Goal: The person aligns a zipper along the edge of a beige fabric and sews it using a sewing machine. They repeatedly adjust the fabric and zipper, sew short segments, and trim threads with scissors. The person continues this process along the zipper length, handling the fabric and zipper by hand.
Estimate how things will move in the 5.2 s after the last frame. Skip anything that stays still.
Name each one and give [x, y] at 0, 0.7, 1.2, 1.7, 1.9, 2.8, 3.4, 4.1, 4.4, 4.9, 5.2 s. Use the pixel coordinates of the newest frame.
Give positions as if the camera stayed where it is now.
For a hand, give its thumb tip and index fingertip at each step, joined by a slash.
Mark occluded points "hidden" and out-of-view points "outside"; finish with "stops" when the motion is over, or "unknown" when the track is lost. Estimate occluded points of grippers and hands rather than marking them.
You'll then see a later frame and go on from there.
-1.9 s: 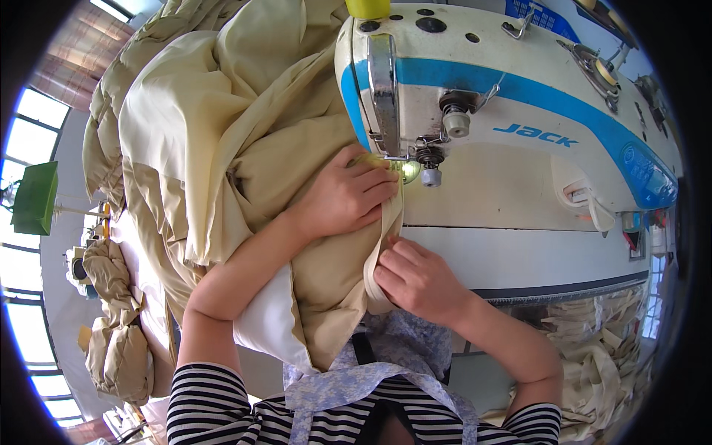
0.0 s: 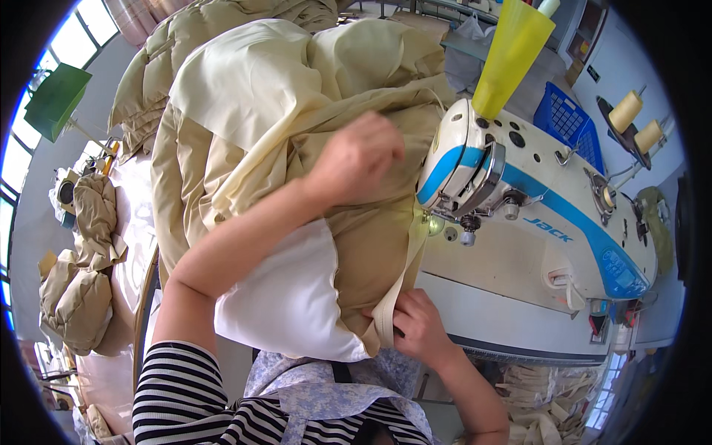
beige padded jacket: [295, 178] [230, 170] [255, 242] [258, 160] [265, 203] [265, 218] [292, 217] [309, 215] [307, 205] stops
cream zipper: [403, 276] [399, 299] [392, 311] [364, 301] [375, 302] [378, 328] [379, 298] [384, 308] [387, 308] [388, 303] [395, 303]
left hand: [385, 158]/[396, 156] [98, 129]/[95, 119] [191, 247]/[169, 220] [172, 33]/[163, 17] [187, 101]/[184, 89] [374, 293]/[410, 286] [390, 256]/[409, 237] [400, 286]/[406, 276] [395, 286]/[397, 280] [381, 278]/[413, 262] [387, 279]/[408, 268]
right hand: [377, 326]/[365, 310] [351, 357]/[331, 333] [368, 372]/[345, 357] [300, 346]/[291, 325] [307, 351]/[303, 331] [351, 382]/[356, 378] [383, 329]/[382, 314] [384, 345]/[383, 339] [388, 348]/[386, 343] stops

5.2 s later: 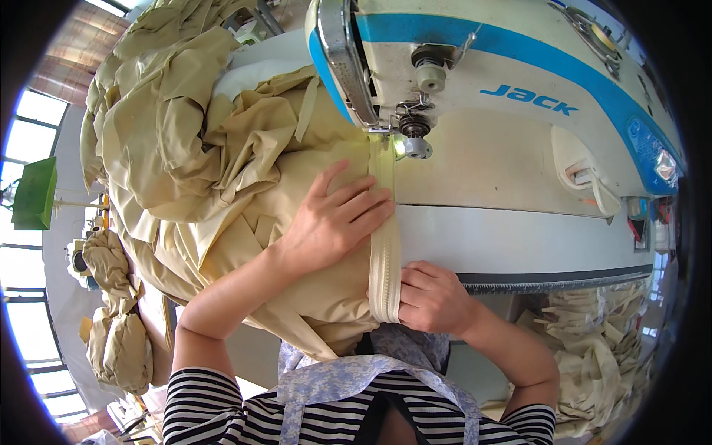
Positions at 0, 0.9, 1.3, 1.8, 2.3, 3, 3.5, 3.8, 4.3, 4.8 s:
beige padded jacket: [245, 178] [237, 176] [240, 174] [245, 174] [236, 163] [225, 190] [224, 191] [224, 182] [231, 178] [235, 176]
cream zipper: [385, 250] [386, 226] [352, 257] [383, 247] [382, 222] [378, 229] [382, 241] [386, 228] [353, 222] [371, 234]
left hand: [367, 225]/[385, 206] [374, 184]/[388, 167] [348, 206]/[361, 179] [370, 220]/[384, 207] [375, 182]/[385, 170] [221, 177]/[210, 161] [341, 241]/[368, 226] [349, 254]/[377, 235] [335, 212]/[358, 177] [367, 229]/[375, 211]
right hand: [397, 306]/[382, 296] [396, 259]/[391, 248] [378, 302]/[365, 288] [378, 304]/[357, 294] [380, 262]/[360, 250] [323, 371]/[322, 362] [336, 358]/[335, 345] [391, 304]/[395, 301] [394, 284]/[385, 265] [383, 283]/[374, 275]

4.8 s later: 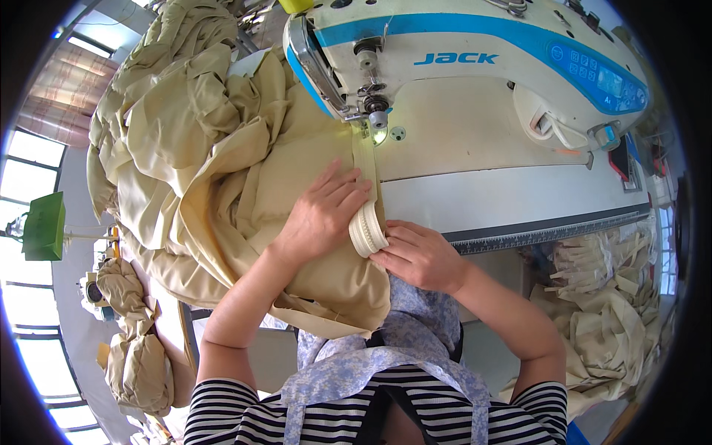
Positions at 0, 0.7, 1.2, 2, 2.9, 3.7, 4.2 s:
beige padded jacket: [239, 178] [237, 170] [229, 170] [235, 154] [231, 165] [230, 171] [232, 161]
cream zipper: [365, 217] [378, 215] [381, 198] [367, 196] [371, 177] [370, 171] [368, 168]
left hand: [359, 211]/[363, 192] [361, 207]/[368, 195] [360, 189]/[367, 175] [352, 182]/[364, 167] [354, 226]/[368, 207] [371, 225]/[376, 203] [365, 213]/[370, 196]
right hand: [382, 260]/[372, 252] [388, 273]/[376, 266] [389, 248]/[372, 240] [379, 270]/[375, 263] [382, 304]/[372, 296] [390, 274]/[378, 265] [390, 264]/[376, 254]

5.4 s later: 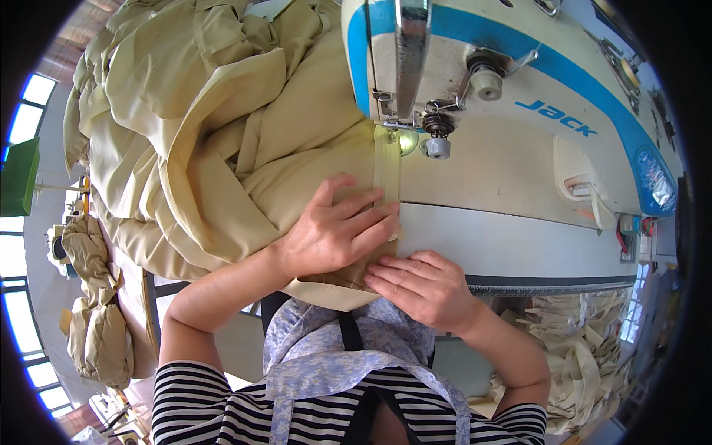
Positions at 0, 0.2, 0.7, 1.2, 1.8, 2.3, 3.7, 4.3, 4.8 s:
beige padded jacket: [222, 133] [221, 132] [216, 121] [216, 115] [219, 108] [215, 102] [219, 163] [203, 175] [211, 175]
cream zipper: [387, 178] [386, 169] [384, 150] [387, 154] [386, 146] [382, 138] [375, 219] [361, 219] [366, 211]
thin orange marking pen: hidden hidden hidden hidden hidden hidden [586, 207] [553, 206] [425, 208]
left hand: [373, 233]/[381, 220] [374, 224]/[385, 211] [368, 185]/[385, 170] [361, 194]/[390, 182] [368, 157]/[378, 149] [366, 142]/[380, 136] [316, 239]/[327, 219] [360, 225]/[365, 165] [367, 231]/[363, 155]
right hand: [387, 286]/[370, 276] [387, 279]/[372, 268] [391, 236]/[380, 224] [394, 243]/[384, 233] [393, 209]/[385, 200] [400, 195]/[390, 183] [589, 224]/[588, 205] [553, 232]/[556, 218] [412, 223]/[412, 198]

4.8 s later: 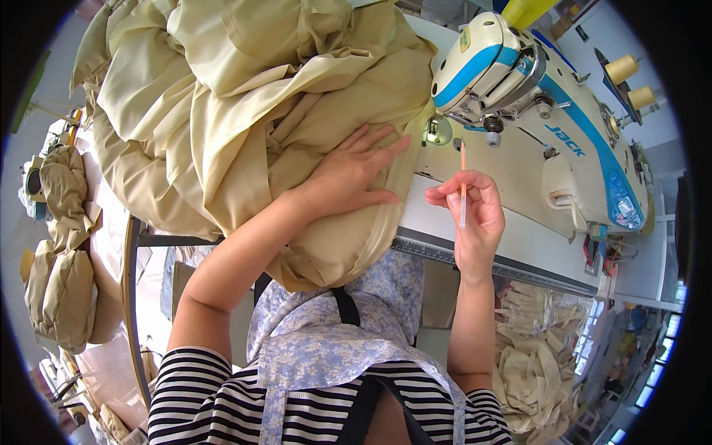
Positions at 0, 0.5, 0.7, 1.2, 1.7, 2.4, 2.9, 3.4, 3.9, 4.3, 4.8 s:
beige padded jacket: [256, 117] [266, 126] [264, 127] [264, 131] [266, 132] [260, 123] [242, 124] [247, 129] [244, 129] [241, 133] [239, 138]
cream zipper: [398, 184] [398, 185] [399, 184] [398, 190] [395, 191] [400, 186] [365, 180] [374, 177] [381, 187] [380, 180] [381, 176]
thin orange marking pen: [463, 184] [442, 196] [435, 191] [437, 181] [428, 181] [420, 212] [379, 266] [339, 314] [432, 233] [410, 186] [400, 189]
left hand: [393, 202]/[408, 136] [393, 202]/[413, 138] [394, 203]/[412, 137] [394, 205]/[410, 138] [395, 206]/[410, 141] [382, 173]/[397, 143] [318, 67]/[305, 30] [392, 106]/[397, 80] [367, 219]/[385, 169] [369, 223]/[390, 164] [369, 223]/[391, 163]
right hand: [452, 193]/[453, 174] [436, 191]/[424, 190] [416, 184]/[411, 188] [409, 173]/[407, 176] [400, 177]/[401, 180] [429, 216]/[416, 187] [315, 285]/[302, 270] [340, 296]/[329, 285] [451, 218]/[418, 229] [382, 182]/[378, 189] [376, 186]/[375, 191]

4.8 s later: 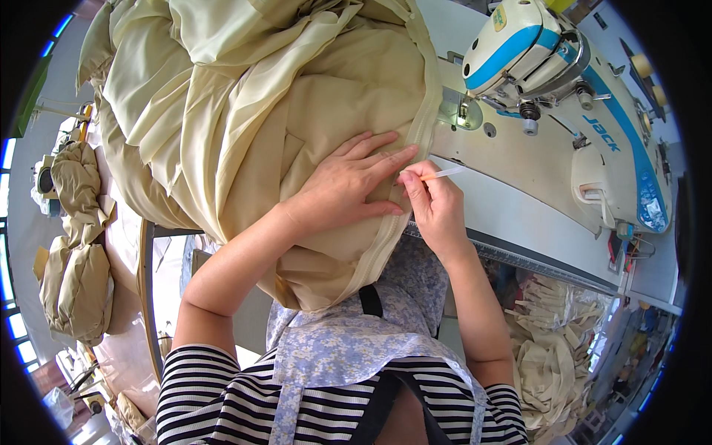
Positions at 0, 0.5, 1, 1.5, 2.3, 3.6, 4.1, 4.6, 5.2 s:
beige padded jacket: [256, 122] [259, 113] [242, 137] [240, 132] [245, 151] [248, 127] [247, 129] [247, 124] [248, 120]
cream zipper: [409, 161] [417, 167] [379, 168] [381, 171] [373, 187] [384, 170] [385, 174] [383, 170] [378, 172]
thin orange marking pen: [429, 176] [476, 178] [414, 140] [388, 102] [405, 182] [458, 119] [441, 85] [437, 91] [422, 92]
left hand: [397, 211]/[420, 148] [423, 119]/[431, 87] [348, 219]/[363, 182] [341, 217]/[362, 196] [335, 222]/[365, 201] [384, 147]/[391, 122] [387, 139]/[396, 113] [378, 124]/[396, 113] [375, 127]/[393, 115]
right hand: [404, 172]/[402, 177] [468, 168]/[456, 168] [389, 131]/[377, 111] [400, 103]/[389, 94] [380, 178]/[378, 183] [432, 107]/[423, 108] [419, 80]/[411, 84] [415, 87]/[412, 91] [400, 92]/[401, 93]

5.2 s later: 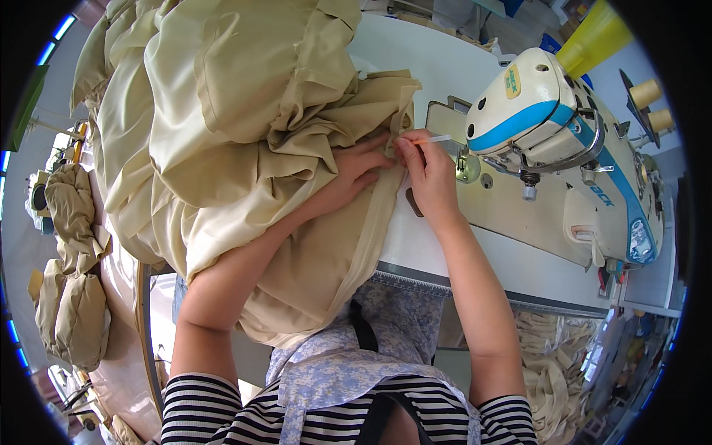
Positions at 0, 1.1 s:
beige padded jacket: [245, 167] [241, 132]
cream zipper: [375, 222] [350, 223]
thin orange marking pen: [421, 141] [572, 269]
left hand: [372, 176]/[391, 163] [368, 116]/[383, 110]
right hand: [399, 142]/[399, 141] [578, 258]/[564, 266]

